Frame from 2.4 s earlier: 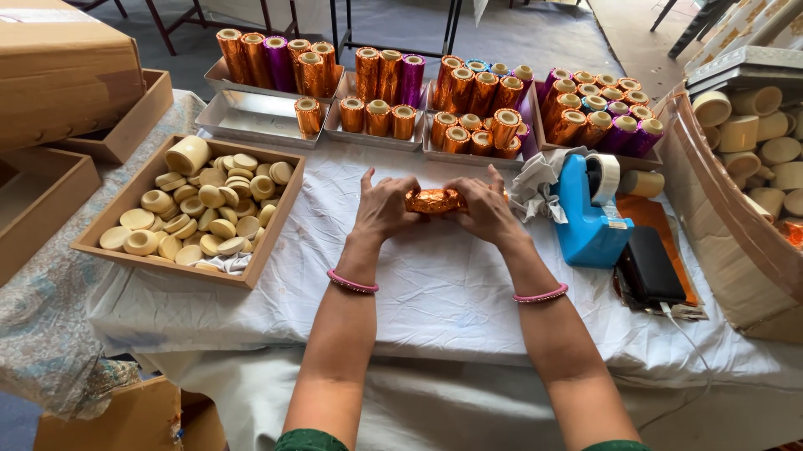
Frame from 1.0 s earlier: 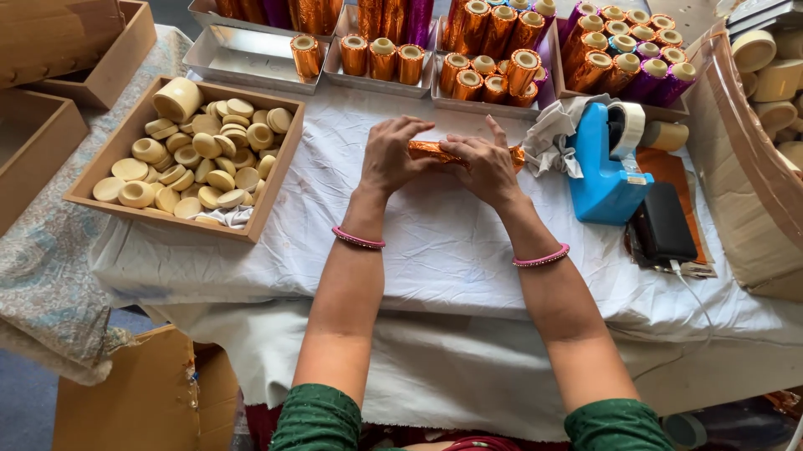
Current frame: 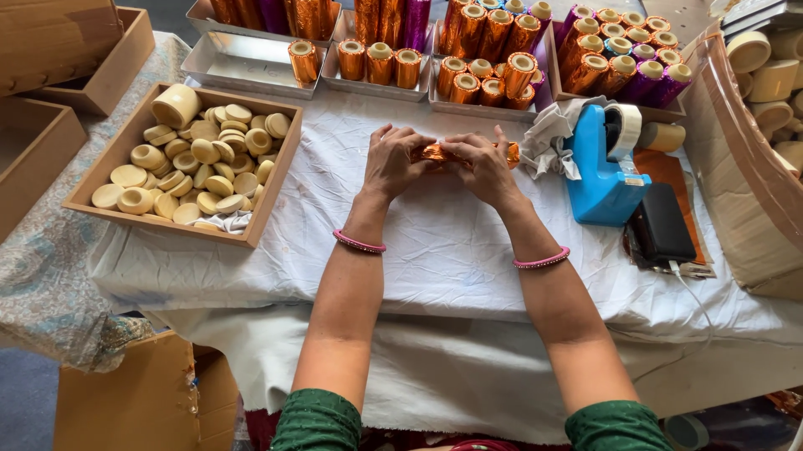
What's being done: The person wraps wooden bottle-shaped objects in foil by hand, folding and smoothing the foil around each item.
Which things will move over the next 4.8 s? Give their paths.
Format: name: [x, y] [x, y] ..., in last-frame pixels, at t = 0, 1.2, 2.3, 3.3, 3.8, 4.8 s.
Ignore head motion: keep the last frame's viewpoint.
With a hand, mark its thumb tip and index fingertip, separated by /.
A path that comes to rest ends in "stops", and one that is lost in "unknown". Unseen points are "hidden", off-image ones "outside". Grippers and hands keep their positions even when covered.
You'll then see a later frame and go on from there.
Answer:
wooden piece wrapped in orange foil: [457, 153] [457, 144] [475, 150] [473, 150] [472, 149] [466, 157]
strip of clear tape: hidden hidden hidden [649, 162] [646, 168] [534, 101]
left hand: [431, 160]/[433, 142] [440, 160]/[435, 149] [453, 165]/[448, 152] [450, 165]/[447, 151] [449, 164]/[446, 149] [434, 168]/[446, 145]
right hand: [451, 165]/[441, 146] [444, 162]/[440, 151] [642, 160]/[638, 175] [663, 171]/[655, 174] [654, 187]/[649, 190] [497, 165]/[532, 97]

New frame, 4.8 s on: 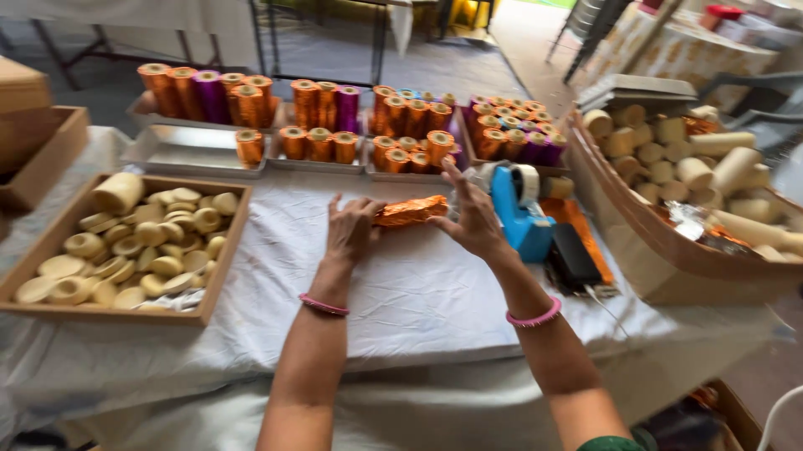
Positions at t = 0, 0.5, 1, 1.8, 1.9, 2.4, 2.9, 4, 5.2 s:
wooden piece wrapped in orange foil: [403, 213] [397, 210] [397, 209] [394, 205] [392, 207] [384, 208] stops
strip of clear tape: [448, 163] [393, 170] [393, 171] [375, 187] [375, 184] [375, 184] [375, 184] [362, 175] [373, 184]
left hand: [376, 225]/[385, 204] [383, 227]/[381, 203] [381, 215]/[383, 202] [377, 208]/[376, 203] [363, 212]/[356, 204] [351, 226]/[315, 187] [328, 204]/[305, 194] [367, 200]/[359, 169] [373, 197]/[372, 182]
right hand: [428, 215]/[446, 160] [399, 220]/[393, 168] [389, 215]/[392, 167] [386, 218]/[374, 184] [387, 219]/[375, 181] [385, 219]/[376, 182] [385, 219]/[377, 182] [391, 205]/[390, 189] [382, 209]/[406, 169]

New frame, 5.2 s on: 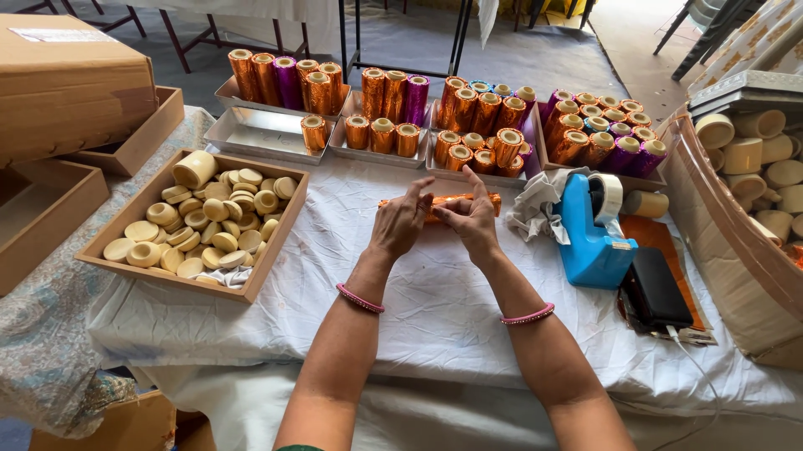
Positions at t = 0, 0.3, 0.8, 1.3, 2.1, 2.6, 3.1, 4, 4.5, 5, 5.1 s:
strip of clear tape: [430, 180] hidden hidden hidden hidden hidden [427, 161] [460, 171] stops
left hand: [429, 194]/[430, 178] [431, 201]/[429, 196] [437, 203]/[432, 200] [442, 206]/[434, 206] [436, 201]/[432, 202] [436, 207]/[426, 167] [425, 216]/[418, 159] [440, 206]/[456, 170] stops
right hand: [438, 207]/[468, 167] [439, 206]/[466, 173] [444, 211]/[447, 183] [449, 203]/[446, 201] [438, 211]/[442, 214] [446, 221]/[448, 214] [446, 216]/[462, 161] [459, 197]/[460, 196] [455, 192]/[457, 192] [452, 196]/[456, 198] [452, 196]/[457, 201]

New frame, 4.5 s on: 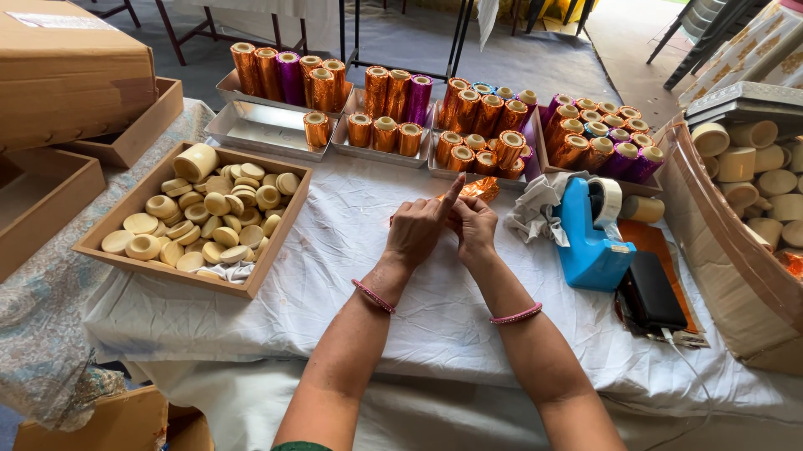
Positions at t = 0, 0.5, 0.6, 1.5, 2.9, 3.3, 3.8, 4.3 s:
strip of clear tape: [462, 177] [460, 176] [460, 176] [438, 163] [420, 158] [430, 164] stops
left hand: [442, 211]/[458, 176] [443, 213]/[456, 174] [441, 210]/[456, 175] [436, 215]/[432, 160] [449, 223]/[416, 159] [453, 225]/[427, 164] [446, 225]/[427, 161] [445, 224]/[428, 162]
right hand: [457, 197]/[458, 197] [454, 200]/[457, 203] [453, 200]/[458, 206] [453, 209]/[470, 205] [433, 218]/[455, 197] [431, 231]/[461, 217] [460, 200]/[480, 184] [481, 194]/[490, 181]

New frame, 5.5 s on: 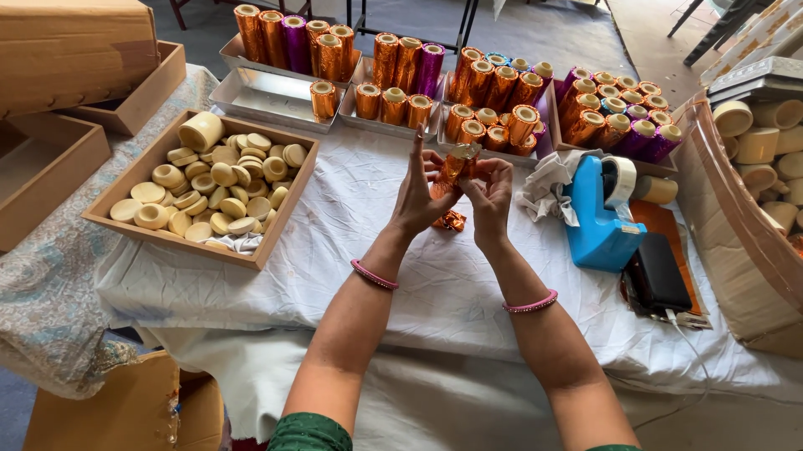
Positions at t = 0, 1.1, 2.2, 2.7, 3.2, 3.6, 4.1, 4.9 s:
left hand: [464, 191]/[418, 128] [455, 174]/[405, 127] stops
right hand: [463, 179]/[482, 165] [461, 180]/[464, 171] [466, 177]/[469, 159] [452, 183]/[465, 158] [460, 179]/[468, 174] stops

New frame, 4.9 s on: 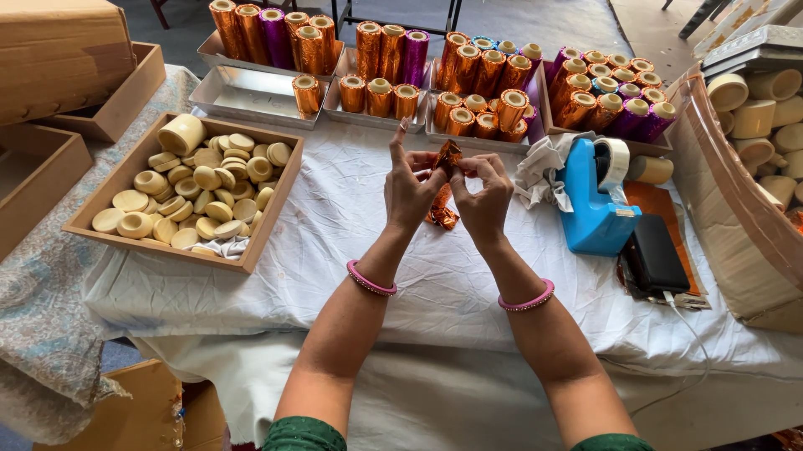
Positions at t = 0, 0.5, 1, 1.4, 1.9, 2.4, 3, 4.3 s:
left hand: [445, 165]/[403, 122] [447, 166]/[405, 121] [440, 159]/[400, 121] [431, 156]/[388, 122] [435, 160]/[390, 120] [449, 170]/[408, 121] [449, 169]/[409, 117] [439, 165]/[407, 109]
right hand: [454, 170]/[458, 163] [455, 167]/[459, 160] [447, 174]/[450, 163] [441, 177]/[453, 161] [440, 179]/[445, 169] [470, 153]/[470, 140] [460, 161]/[461, 145] [453, 167]/[452, 161]

